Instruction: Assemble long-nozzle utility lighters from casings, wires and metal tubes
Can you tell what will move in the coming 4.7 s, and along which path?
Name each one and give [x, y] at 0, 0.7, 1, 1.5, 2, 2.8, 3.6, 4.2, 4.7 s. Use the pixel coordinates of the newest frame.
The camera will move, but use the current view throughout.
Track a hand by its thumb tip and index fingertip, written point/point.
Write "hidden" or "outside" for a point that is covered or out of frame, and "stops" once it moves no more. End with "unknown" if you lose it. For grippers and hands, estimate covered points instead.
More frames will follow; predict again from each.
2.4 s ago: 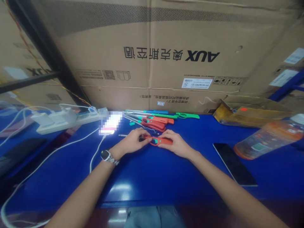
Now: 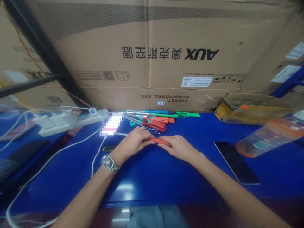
red long-nozzle lighter: [155, 140] [156, 131] [151, 130] [147, 136] [132, 140] [127, 152] [125, 136] stops
small green nozzle collar: [133, 124] [133, 124] [133, 124] [133, 124] hidden hidden [170, 120] [169, 122] [167, 124]
left hand: [155, 143]/[155, 142] [151, 123]/[152, 129] [150, 112]/[154, 118] [147, 113]/[149, 119] [137, 113]/[138, 122] [140, 127]/[142, 132] [145, 131]/[140, 134] [143, 132]/[139, 135] [145, 132]/[141, 137]
right hand: [159, 145]/[158, 143] [158, 135]/[159, 143] [152, 130]/[151, 140] [149, 136]/[152, 148] [152, 131]/[154, 135] [140, 117]/[143, 119] [170, 117]/[170, 119] [165, 119]/[167, 120] [167, 117]/[172, 126]

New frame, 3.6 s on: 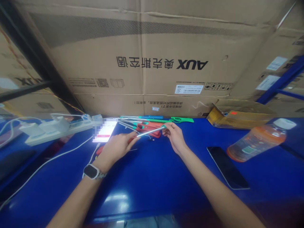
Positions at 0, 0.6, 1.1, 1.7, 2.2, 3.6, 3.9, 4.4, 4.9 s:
red long-nozzle lighter: [119, 144] [118, 144] [119, 145] [119, 144] [122, 142] [129, 145] [130, 147] [132, 145] [135, 145]
small green nozzle collar: [164, 127] [163, 130] [161, 132] [160, 129] [153, 136] [144, 139] stops
left hand: [139, 138]/[135, 141] [137, 139]/[133, 143] [139, 140]/[135, 144] [137, 139]/[139, 140] [141, 142]/[142, 140] [145, 143]/[144, 140] [146, 144]/[142, 145] [147, 143]/[145, 144] [148, 143]/[144, 134]
right hand: [164, 124]/[165, 126] [159, 127]/[161, 127] [161, 125]/[166, 133] [158, 132]/[159, 127] [150, 140]/[151, 136] [147, 136]/[150, 138] [149, 134]/[152, 138] [151, 133]/[154, 138] [146, 135]/[149, 140]

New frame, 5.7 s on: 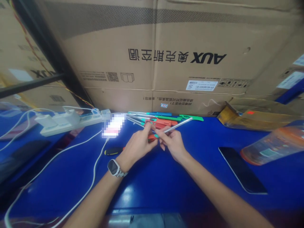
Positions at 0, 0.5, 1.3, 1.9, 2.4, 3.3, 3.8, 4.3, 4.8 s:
red long-nozzle lighter: [145, 140] [148, 139] [147, 142] [154, 142] [158, 131] [92, 141] [126, 143] [154, 143] [155, 145]
small green nozzle collar: [156, 136] [159, 136] [157, 138] [158, 120] [147, 121] [68, 134] [109, 129] [139, 139] [140, 144]
black and yellow screwdriver: [114, 151] [114, 151] [114, 151] [114, 151] [114, 151] [118, 155] [154, 143] [177, 129] [177, 127]
left hand: [158, 140]/[157, 131] [157, 142]/[159, 138] [158, 143]/[156, 145] [163, 124]/[163, 128] [153, 121]/[153, 125] [80, 129]/[86, 130] [115, 127]/[114, 129] [145, 137]/[139, 146] [146, 132]/[143, 137]
right hand: [157, 130]/[159, 136] [159, 130]/[162, 135] [157, 134]/[159, 137] [158, 139]/[163, 133] [157, 138]/[159, 135] [120, 156]/[121, 149] [156, 144]/[159, 142] [174, 126]/[174, 130] [174, 128]/[174, 129]

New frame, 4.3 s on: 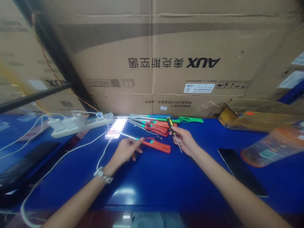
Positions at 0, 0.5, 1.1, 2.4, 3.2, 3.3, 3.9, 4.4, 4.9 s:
black and yellow screwdriver: [173, 130] [173, 127] [165, 116] [181, 114] [174, 116] [173, 116] [153, 108] [147, 111] [150, 112]
bunch of red lighters: [157, 126] [157, 126] [157, 126] [158, 117] stops
left hand: [145, 138]/[139, 146] [146, 133]/[142, 137] [142, 127]/[145, 126] [145, 119]/[149, 119] [148, 119]/[152, 115] [147, 119]/[149, 115] [143, 121]/[146, 123] [143, 126]/[146, 126] [143, 128]/[146, 129]
right hand: [171, 127]/[172, 131] [171, 129]/[172, 130] [163, 117]/[166, 118] [182, 112]/[183, 116] [172, 118]/[174, 121] [171, 118]/[174, 121] [153, 113]/[155, 113] [148, 117]/[148, 116] [151, 118]/[152, 117]

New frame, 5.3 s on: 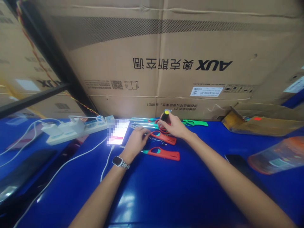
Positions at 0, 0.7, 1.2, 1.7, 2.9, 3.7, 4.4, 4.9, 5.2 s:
red long-nozzle lighter: [160, 153] [160, 153] [160, 153] [160, 153] [161, 154] [155, 150] [149, 152] stops
small green nozzle collar: [145, 152] hidden hidden hidden hidden [137, 148] [131, 152] stops
black and yellow screwdriver: [163, 119] [180, 127] [177, 132] [178, 131] [187, 124] [188, 129] [177, 132] [173, 134] [169, 132]
left hand: [149, 133]/[151, 134] [159, 139]/[159, 139] [157, 143]/[158, 143] [158, 144]/[157, 140] [171, 158]/[168, 144] [166, 153]/[167, 148] [165, 153]/[164, 149] stops
right hand: [158, 122]/[160, 121] [178, 125]/[178, 125] [171, 134]/[172, 132] [172, 133]/[172, 132] [181, 125]/[183, 125] [181, 130]/[184, 130] [171, 135]/[173, 132] [166, 138]/[168, 132] [163, 138]/[161, 131]

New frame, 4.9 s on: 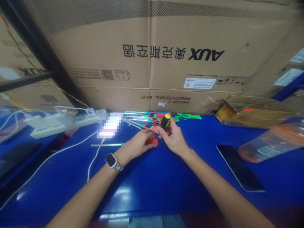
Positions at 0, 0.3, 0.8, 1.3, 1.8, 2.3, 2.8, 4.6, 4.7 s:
black and yellow screwdriver: [164, 124] [160, 122] [160, 121] [161, 122] [160, 122] [160, 121] [161, 123] [157, 125] [158, 123]
left hand: [158, 144]/[157, 141] [157, 144]/[157, 142] [160, 135]/[157, 134] [157, 135]/[160, 138] [159, 134]/[158, 135] [162, 136]/[159, 133] [160, 134]/[162, 136] [152, 147]/[149, 144] [152, 147]/[149, 144]
right hand: [158, 128]/[159, 122] [154, 128]/[153, 122] [151, 127]/[156, 125] [157, 130]/[152, 123] [152, 127]/[158, 122] [154, 127]/[162, 125] [157, 129]/[153, 119] [150, 130]/[154, 128] [150, 128]/[158, 128]

